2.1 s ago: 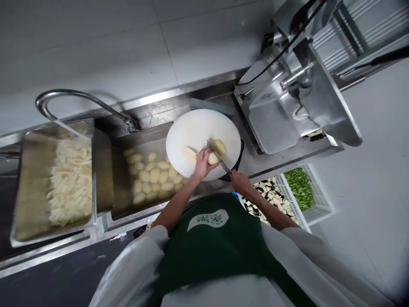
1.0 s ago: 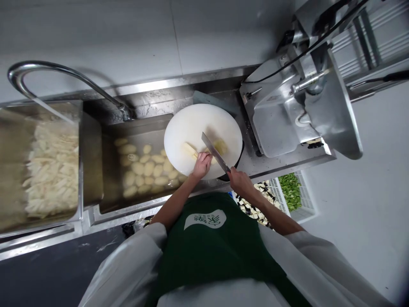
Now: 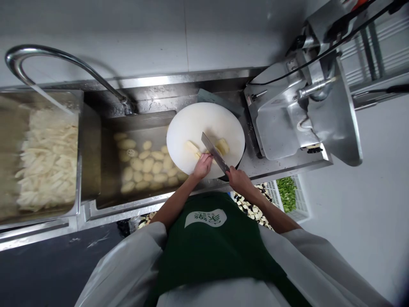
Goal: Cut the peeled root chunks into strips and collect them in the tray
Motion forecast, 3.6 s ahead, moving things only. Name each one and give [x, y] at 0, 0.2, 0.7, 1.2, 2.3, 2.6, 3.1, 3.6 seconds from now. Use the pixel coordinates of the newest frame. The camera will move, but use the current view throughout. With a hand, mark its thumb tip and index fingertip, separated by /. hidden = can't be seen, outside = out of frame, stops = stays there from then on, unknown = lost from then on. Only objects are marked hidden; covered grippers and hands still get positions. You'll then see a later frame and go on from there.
steel cleaver with black handle: [217, 155] [217, 156] [214, 151] [209, 146] [190, 146] [179, 146] [177, 146] [253, 161]
peeled potato, cut into pieces: [206, 153] [206, 154] [202, 154] [193, 153] [189, 156] [192, 156] [199, 155] [215, 148]
left hand: [212, 160]/[216, 159] [212, 160]/[216, 159] [206, 157]/[206, 153] [184, 159]/[182, 152] [182, 158]/[179, 155] [177, 160]/[178, 160] [180, 161]/[182, 160] [224, 154]/[210, 141]
right hand: [228, 173]/[230, 175] [229, 173]/[230, 175] [224, 167]/[226, 168] [220, 166]/[223, 166] [201, 160]/[203, 161] [192, 163]/[194, 163] [189, 161]/[192, 163] [251, 168]/[258, 171]

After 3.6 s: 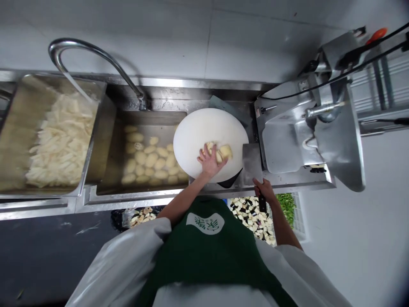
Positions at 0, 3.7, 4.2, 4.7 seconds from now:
steel cleaver with black handle: [254, 171] [215, 159] [213, 164] [213, 169]
peeled potato, cut into strips: hidden [173, 155] [199, 160] [196, 159]
left hand: [227, 160]/[215, 146] [170, 158]/[176, 147] [202, 163]/[202, 156] [202, 160]/[204, 159]
right hand: [252, 178]/[259, 182] [218, 167]/[218, 169] [221, 179]/[222, 179] [223, 187]/[224, 189]

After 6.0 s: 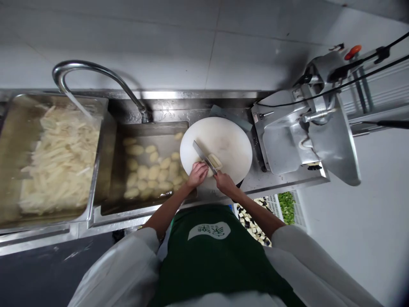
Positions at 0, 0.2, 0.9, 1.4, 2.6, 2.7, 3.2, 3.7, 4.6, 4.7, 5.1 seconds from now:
steel cleaver with black handle: [206, 159] [207, 158] [204, 161] [216, 160] [214, 158] [214, 159] [213, 161] [208, 155] [205, 172] [213, 171] [218, 166]
peeled potato, cut into strips: [210, 165] [210, 166] [210, 165] [215, 165] [215, 164] [215, 165] [217, 163] [217, 162] [223, 163] [225, 160] [213, 165]
left hand: [208, 171]/[210, 170] [206, 172]/[209, 171] [205, 173]/[209, 171] [212, 169]/[213, 168] [211, 169]/[213, 166] [211, 168]/[213, 167] [210, 168]/[213, 167] [205, 171]/[206, 170] [222, 161]/[229, 161] [221, 157]/[227, 153] [205, 179]/[207, 170]
right hand: [215, 176]/[216, 175] [217, 177]/[218, 177] [215, 178]/[216, 179] [224, 175]/[226, 176] [223, 172]/[225, 173] [223, 173]/[225, 174] [223, 178]/[223, 179] [217, 172]/[218, 172] [216, 185]/[217, 184] [221, 184]/[221, 184] [226, 180]/[227, 181]

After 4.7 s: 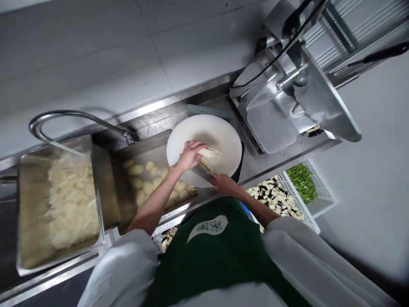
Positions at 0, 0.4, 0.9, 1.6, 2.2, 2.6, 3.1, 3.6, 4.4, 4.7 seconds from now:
steel cleaver with black handle: [203, 170] [207, 163] [201, 165] [195, 161] [192, 162] [189, 162] [195, 173] [197, 174] [206, 168] [202, 167]
peeled potato, cut into strips: [208, 157] [202, 164] [203, 165] [202, 162] [203, 162] [202, 160] [211, 159] [208, 158] [201, 164] [201, 164]
left hand: [203, 155]/[208, 149] [199, 179]/[198, 170] [202, 179]/[198, 171] [196, 174]/[198, 174] [195, 175]/[199, 174] [194, 176]/[198, 176] [215, 151]/[221, 149] [212, 153]/[216, 149] [192, 170]/[192, 166] [192, 170]/[194, 169]
right hand: [213, 180]/[215, 179] [217, 175]/[220, 175] [212, 181]/[213, 181] [205, 177]/[206, 176] [203, 179]/[205, 177] [201, 178]/[203, 177] [208, 187]/[209, 187] [210, 186]/[212, 186] [214, 181]/[218, 181] [214, 181]/[217, 181]

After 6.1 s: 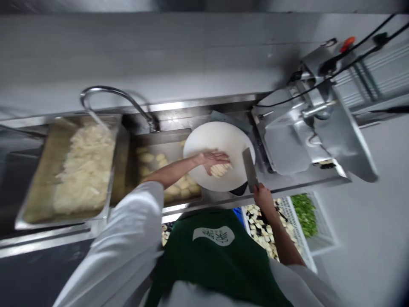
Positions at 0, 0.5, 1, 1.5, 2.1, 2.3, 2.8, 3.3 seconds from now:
steel cleaver with black handle: [251, 171] [238, 163] [243, 168] [231, 165] [230, 161] [253, 170] [229, 174] [186, 165]
peeled potato, cut into strips: [220, 168] [224, 166] [226, 167] [222, 163] [220, 163] [227, 161] [227, 165] [185, 156]
left hand: [220, 172]/[230, 162] [223, 180]/[227, 157] [227, 181]/[229, 164] [220, 164]/[216, 153] [222, 163]/[222, 153] [231, 165]/[230, 152] [234, 175]/[235, 159] [194, 163]/[189, 148]
right hand: [257, 187]/[258, 188] [243, 182]/[243, 183] [242, 187]/[241, 187] [233, 188]/[232, 188] [233, 175]/[231, 177] [249, 183]/[252, 190] [223, 183]/[226, 190] [181, 175]/[186, 181]

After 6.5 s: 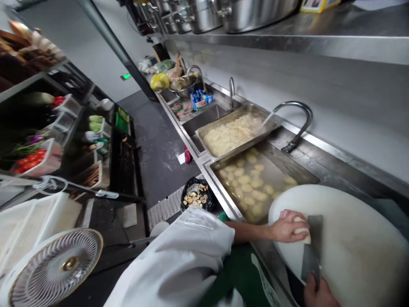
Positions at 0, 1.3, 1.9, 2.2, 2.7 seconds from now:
steel cleaver with black handle: [312, 253] [309, 228] [358, 273] [348, 269] [354, 274]
peeled potato chunk: [303, 231] [290, 218] [298, 231] [311, 238] [296, 222]
left hand: [306, 235]/[307, 225] [293, 226]/[295, 226] [295, 237]/[298, 231] [314, 245]/[318, 249] [294, 213]/[297, 211]
right hand: [309, 270]/[303, 278] [303, 264]/[297, 253] [345, 298]/[339, 299] [337, 294]/[334, 295] [344, 297]/[335, 298]

